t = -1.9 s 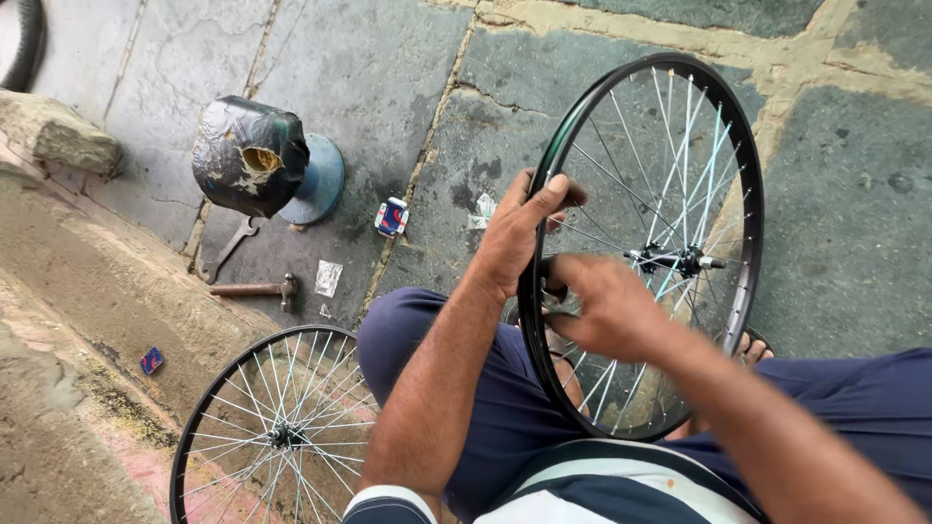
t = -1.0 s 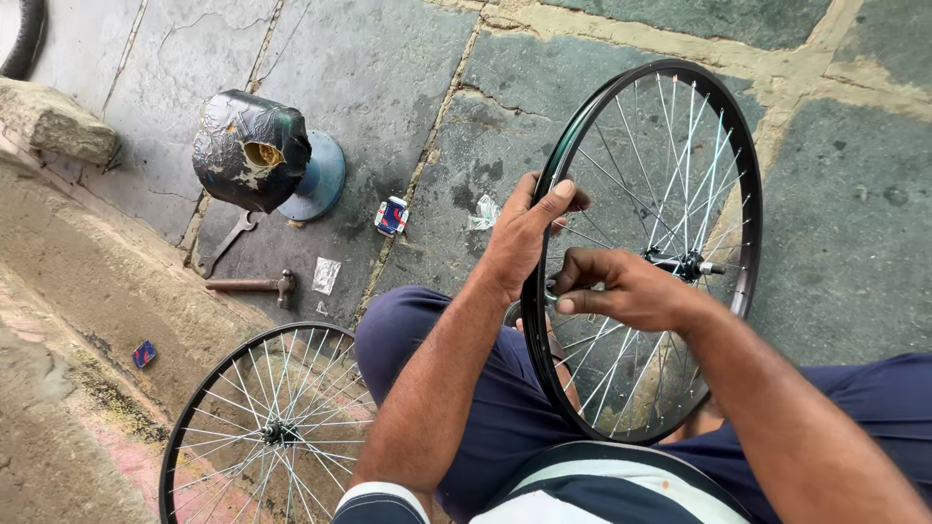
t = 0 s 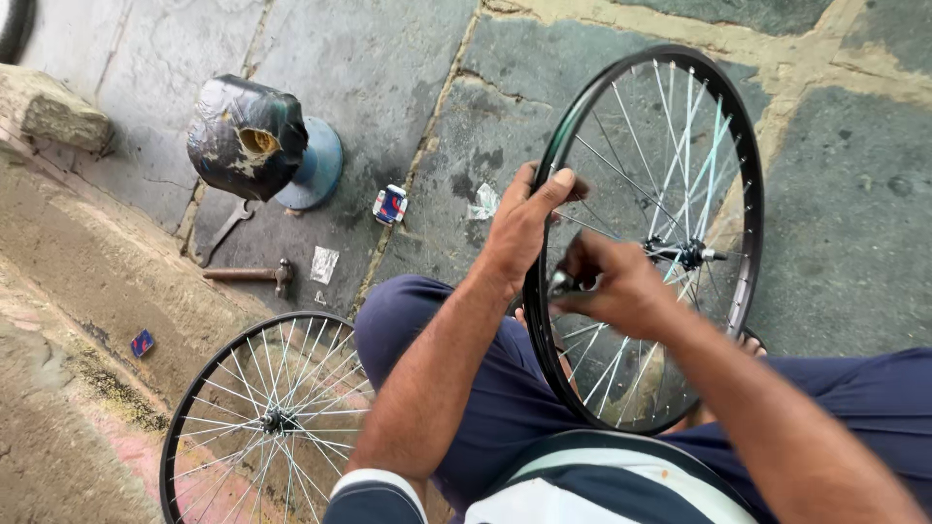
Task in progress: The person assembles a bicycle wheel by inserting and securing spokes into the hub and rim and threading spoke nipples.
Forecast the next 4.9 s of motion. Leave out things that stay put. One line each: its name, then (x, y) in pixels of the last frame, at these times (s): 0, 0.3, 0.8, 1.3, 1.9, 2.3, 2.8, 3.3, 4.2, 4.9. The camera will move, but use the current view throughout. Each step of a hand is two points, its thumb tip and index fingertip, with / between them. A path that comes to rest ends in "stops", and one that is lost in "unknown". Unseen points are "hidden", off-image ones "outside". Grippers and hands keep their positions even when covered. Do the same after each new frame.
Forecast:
black-rimmed spoked bicycle wheel: (650, 243) (650, 251) (642, 268) (650, 253) (653, 253) (652, 245) stops
small metal spoke key: (562, 284) (557, 289) (548, 308) (554, 300) (557, 302) (557, 296) (555, 299) (559, 296) (554, 297) (551, 292)
left hand: (563, 177)/(570, 180) (568, 181)/(575, 182) (557, 167)/(555, 134) (542, 173)/(567, 174) (538, 175)/(564, 174) (542, 172)/(569, 171) (547, 167)/(573, 166) (542, 166)/(568, 165) (538, 168)/(562, 167) (534, 155)/(549, 147)
right hand: (557, 308)/(579, 276) (544, 314)/(533, 282) (550, 305)/(544, 303) (559, 310)/(556, 301) (553, 316)/(552, 319) (551, 322)/(543, 298) (543, 321)/(519, 289) (550, 320)/(566, 296) (547, 324)/(566, 298) (537, 317)/(542, 292)

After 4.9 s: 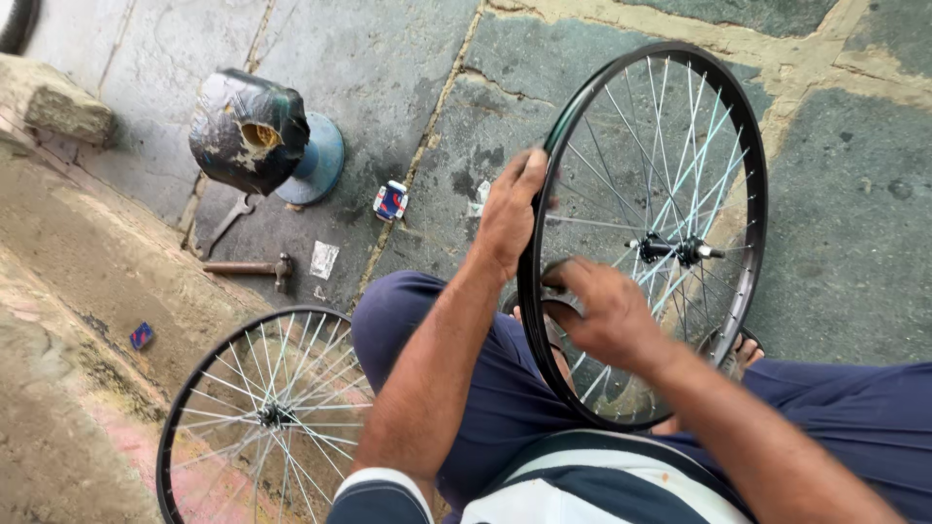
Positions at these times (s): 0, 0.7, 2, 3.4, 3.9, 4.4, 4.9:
black-rimmed spoked bicycle wheel: (648, 242) (643, 252) (646, 254) (655, 258) (649, 272) (654, 260) (652, 257)
small metal spoke key: (552, 290) (549, 286) (575, 273) (590, 284) (688, 305) (648, 272) (645, 275)
left hand: (538, 152)/(553, 145) (550, 166)/(566, 173) (531, 152)/(564, 142) (536, 152)/(584, 138) (606, 177)/(637, 151) (622, 282)/(661, 260) (654, 257)/(705, 270)
right hand: (537, 315)/(543, 290) (554, 281)/(546, 272) (572, 296)/(571, 282) (576, 301)/(572, 268) (621, 315)/(639, 276) (665, 298)/(672, 267) (657, 325)/(645, 268)

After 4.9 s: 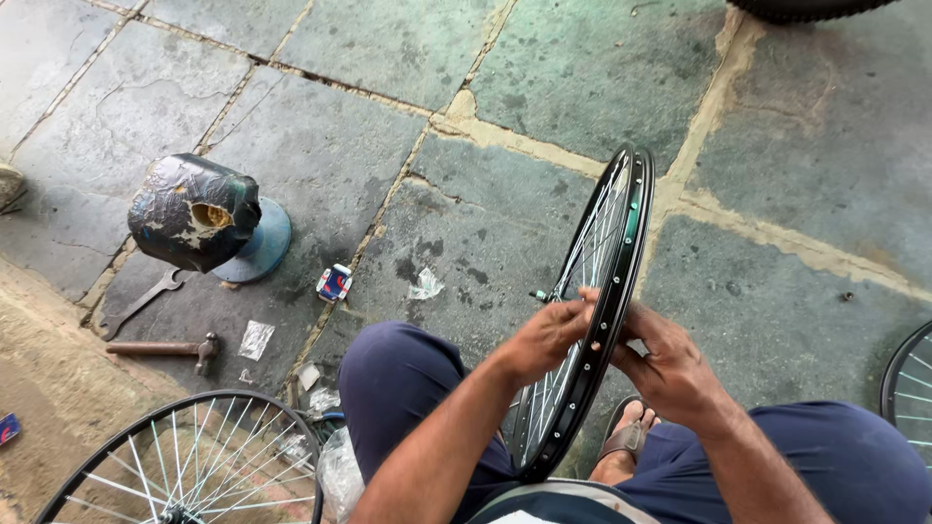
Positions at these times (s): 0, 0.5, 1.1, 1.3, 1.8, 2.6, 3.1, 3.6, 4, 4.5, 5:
black-rimmed spoked bicycle wheel: (590, 306) (590, 306) (592, 306) (593, 311) (599, 303) (598, 304) (589, 298) (589, 289) (601, 286) (622, 280) (624, 279)
small metal spoke key: (591, 315) (590, 316) (622, 325) (614, 323) (593, 320) (625, 319) (647, 319) (633, 320) (623, 321) (637, 334) (639, 333)
left hand: (588, 308)/(618, 323) (577, 319)/(611, 321) (580, 313)/(615, 324) (588, 299)/(620, 329) (578, 327)/(612, 324) (605, 312)/(594, 261) (586, 388)/(589, 299) (584, 396)/(563, 314) (573, 390)/(559, 308) (600, 387)/(552, 317) (603, 388)/(555, 316)
right hand: (602, 353)/(593, 309) (597, 358)/(591, 304) (603, 346)/(605, 305) (608, 353)/(601, 303) (595, 334)/(609, 313) (611, 339)/(611, 325) (643, 347)/(652, 325) (623, 297)/(599, 277) (594, 306)/(618, 292) (620, 352)/(601, 325) (628, 346)/(623, 322)

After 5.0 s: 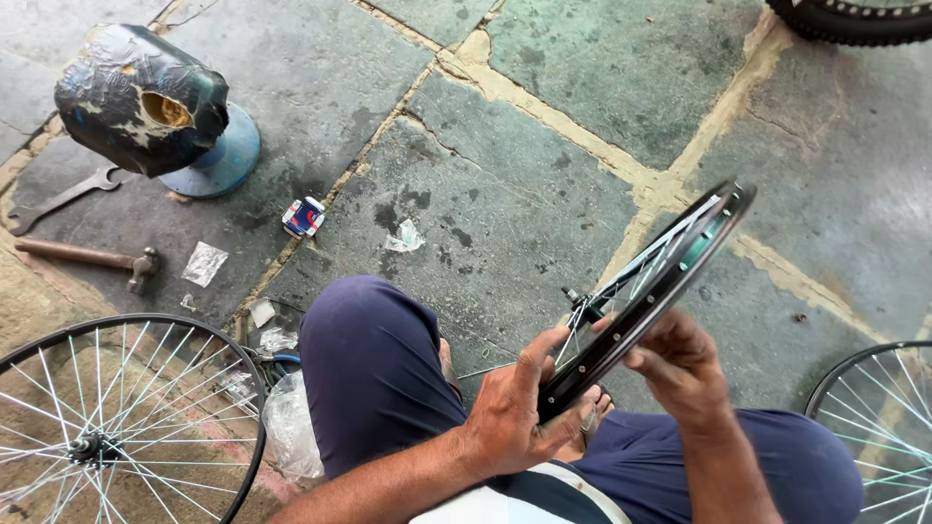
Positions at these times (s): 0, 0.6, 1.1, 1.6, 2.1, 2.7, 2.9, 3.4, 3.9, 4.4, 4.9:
black-rimmed spoked bicycle wheel: (638, 303) (640, 304) (630, 310) (630, 318) (633, 317) (609, 318) (608, 314) (636, 307) (640, 311) (639, 311) (639, 304)
small metal spoke key: (634, 359) (638, 360) (636, 362) (634, 363) (632, 365) (614, 347) (659, 322) hidden hidden hidden hidden
left hand: (591, 409)/(558, 327) (590, 408)/(556, 323) (588, 413)/(556, 331) (584, 422)/(552, 339) (588, 421)/(555, 339) (613, 380)/(600, 281) (595, 385)/(593, 292) (580, 417)/(577, 336) (598, 425)/(568, 313) (585, 428)/(555, 308) (580, 420)/(561, 308)
right hand: (621, 370)/(621, 345) (614, 321)/(635, 345) (593, 358)/(605, 308) (592, 318)/(604, 298) (589, 325)/(613, 347) (611, 353)/(614, 332) (659, 343)/(668, 330) (658, 326)/(630, 301) (603, 375)/(612, 357) (601, 363)/(594, 333) (584, 350)/(606, 318)

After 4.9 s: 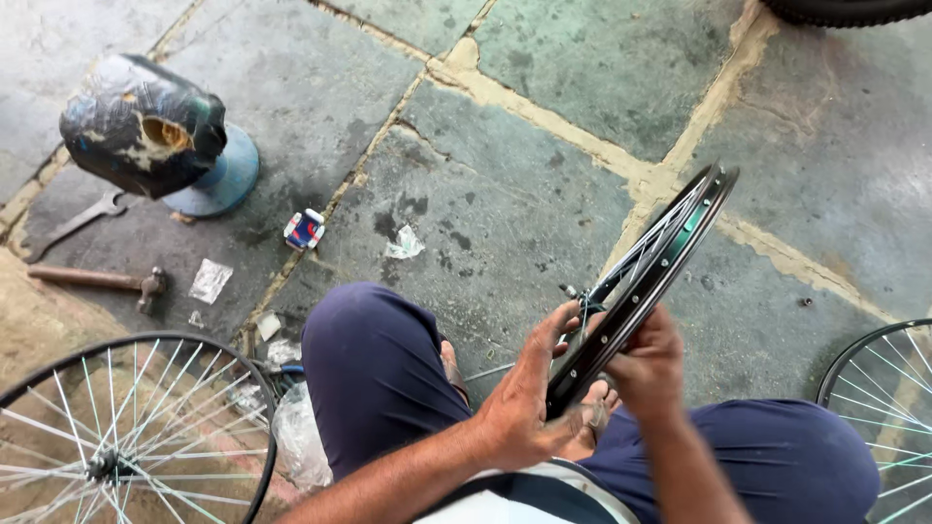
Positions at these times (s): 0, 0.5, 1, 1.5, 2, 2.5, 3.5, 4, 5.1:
black-rimmed spoked bicycle wheel: (633, 294) (628, 291) (641, 291) (630, 292) (629, 289) (627, 284) (599, 300) (623, 283) (632, 282)
small metal spoke key: hidden (628, 346) hidden hidden hidden hidden (627, 318) hidden hidden
left hand: (582, 412)/(558, 303) (589, 406)/(550, 297) (592, 416)/(553, 295) (595, 421)/(552, 298) (597, 410)/(546, 297) (596, 404)/(548, 296) (583, 381)/(577, 275) (590, 391)/(567, 282) (605, 399)/(558, 285)
right hand: (582, 343)/(602, 311) (589, 316)/(622, 307) (636, 354)/(589, 321) (568, 328)/(572, 296) (595, 325)/(603, 301) (631, 339)/(603, 309) (639, 335)/(640, 320) (632, 336)/(628, 319) (609, 325)/(623, 281)

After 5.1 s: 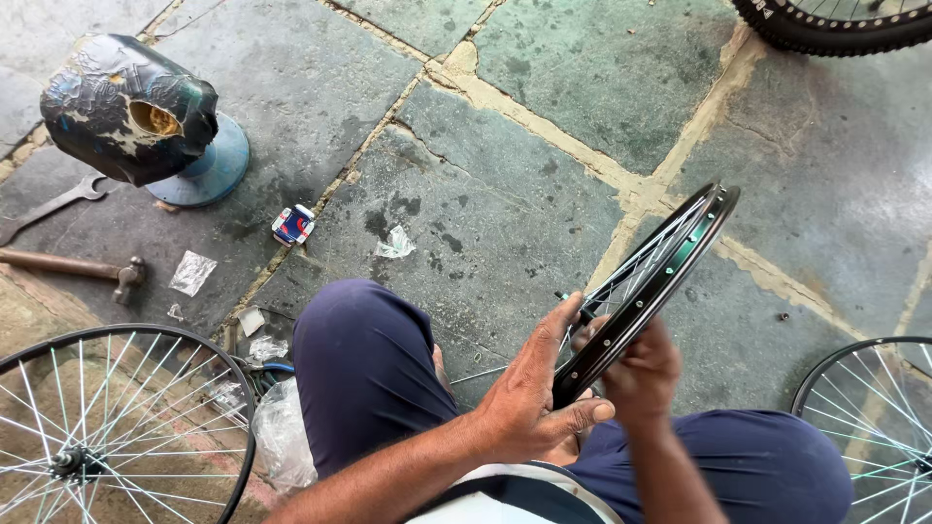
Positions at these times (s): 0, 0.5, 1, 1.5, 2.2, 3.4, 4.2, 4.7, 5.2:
black-rimmed spoked bicycle wheel: (638, 298) (634, 301) (616, 314) (632, 301) (632, 296) (640, 303) (647, 310) (633, 303) (632, 299)
small metal spoke key: hidden (619, 347) (636, 331) (627, 345) (614, 365) hidden (630, 373) hidden hidden
left hand: (607, 412)/(565, 298) (610, 408)/(571, 291) (597, 385)/(598, 281) (596, 410)/(554, 288) (600, 403)/(553, 283) (612, 419)/(566, 297) (612, 428)/(570, 305) (602, 413)/(557, 298) (599, 414)/(554, 296)
right hand: (612, 340)/(626, 298) (605, 348)/(616, 327) (638, 355)/(639, 336) (589, 345)/(604, 327) (591, 375)/(566, 336) (589, 344)/(597, 302) (589, 341)/(618, 357) (613, 358)/(595, 325) (611, 356)/(604, 331)

